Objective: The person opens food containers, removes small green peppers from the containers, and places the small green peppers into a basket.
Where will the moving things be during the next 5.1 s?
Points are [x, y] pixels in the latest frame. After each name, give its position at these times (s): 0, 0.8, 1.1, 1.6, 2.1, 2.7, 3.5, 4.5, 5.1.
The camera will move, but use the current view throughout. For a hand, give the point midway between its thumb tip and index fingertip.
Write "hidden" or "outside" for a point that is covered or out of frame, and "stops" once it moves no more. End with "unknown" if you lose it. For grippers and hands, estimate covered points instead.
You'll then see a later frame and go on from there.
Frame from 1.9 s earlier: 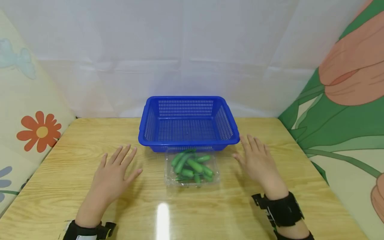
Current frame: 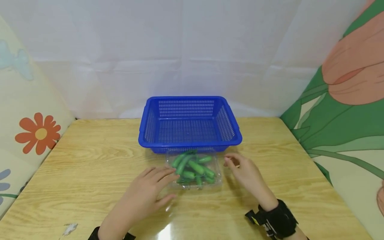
left hand: [185, 186] [186, 192] [187, 191] [187, 183] [187, 182] [185, 178] stops
right hand: [233, 158] [224, 163] [226, 163] stops

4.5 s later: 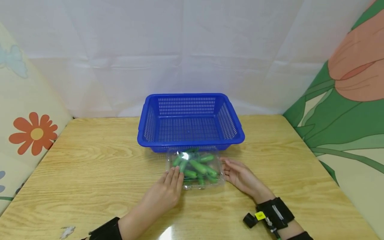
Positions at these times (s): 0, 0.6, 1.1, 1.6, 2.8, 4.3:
left hand: [189, 180] [188, 179] [187, 178] [198, 178] [229, 174] [232, 172]

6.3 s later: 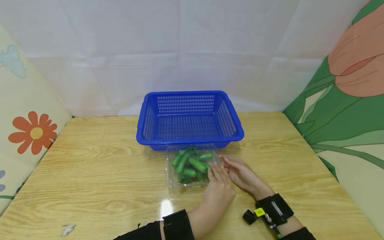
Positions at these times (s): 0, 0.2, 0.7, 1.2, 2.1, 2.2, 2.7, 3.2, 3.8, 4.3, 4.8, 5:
clear plastic clamshell container: [193, 167] [192, 167] [193, 167] [193, 167] [195, 167] [195, 167] [195, 170] [195, 174] [194, 177] [194, 178] [195, 183] [196, 183]
right hand: [230, 159] [230, 158] [230, 158] [230, 158] [227, 163] [227, 164] [227, 164] [227, 165] [226, 170] [228, 168] [231, 170] [231, 170]

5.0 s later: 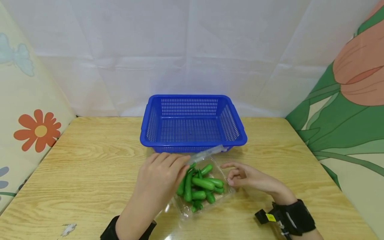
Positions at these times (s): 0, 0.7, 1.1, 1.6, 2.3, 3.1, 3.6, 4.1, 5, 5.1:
clear plastic clamshell container: [199, 187] [201, 192] [201, 194] [203, 196] [207, 196] [210, 194] [207, 190] [206, 190] [206, 181] [206, 181]
left hand: [196, 161] [190, 161] [182, 161] [171, 162] [162, 166] [154, 178] [148, 179] [147, 180] stops
right hand: [234, 174] [237, 171] [234, 170] [233, 167] [233, 168] [235, 161] [235, 162] [233, 162] stops

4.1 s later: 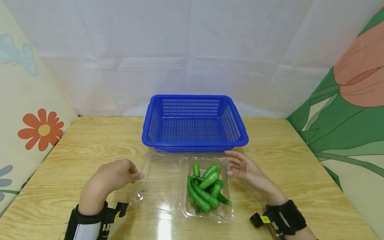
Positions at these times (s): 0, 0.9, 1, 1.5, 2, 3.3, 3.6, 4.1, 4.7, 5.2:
clear plastic clamshell container: [207, 189] [207, 181] stops
small curved green pepper: [195, 196] [195, 196] [195, 196] [195, 196] [195, 196] [195, 196] [195, 196] [195, 196] [195, 196] [196, 184]
left hand: [148, 180] [148, 182] [149, 183] [151, 183] [154, 169] [196, 173] [196, 175] unknown
right hand: [234, 162] [233, 161] [233, 161] [232, 161] [233, 161] [233, 162] [227, 167] [215, 182] [208, 189] [208, 191]

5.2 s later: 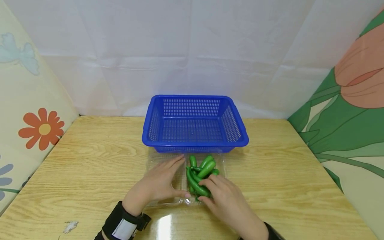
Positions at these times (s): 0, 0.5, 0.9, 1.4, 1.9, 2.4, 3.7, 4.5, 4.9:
small curved green pepper: [194, 185] [196, 184] [197, 183] [201, 178] [209, 159] [218, 141] [230, 139] [234, 140] [236, 140]
right hand: [207, 192] [210, 190] [212, 186] [216, 178] [226, 161] [233, 144] [240, 139] [229, 148] [220, 159]

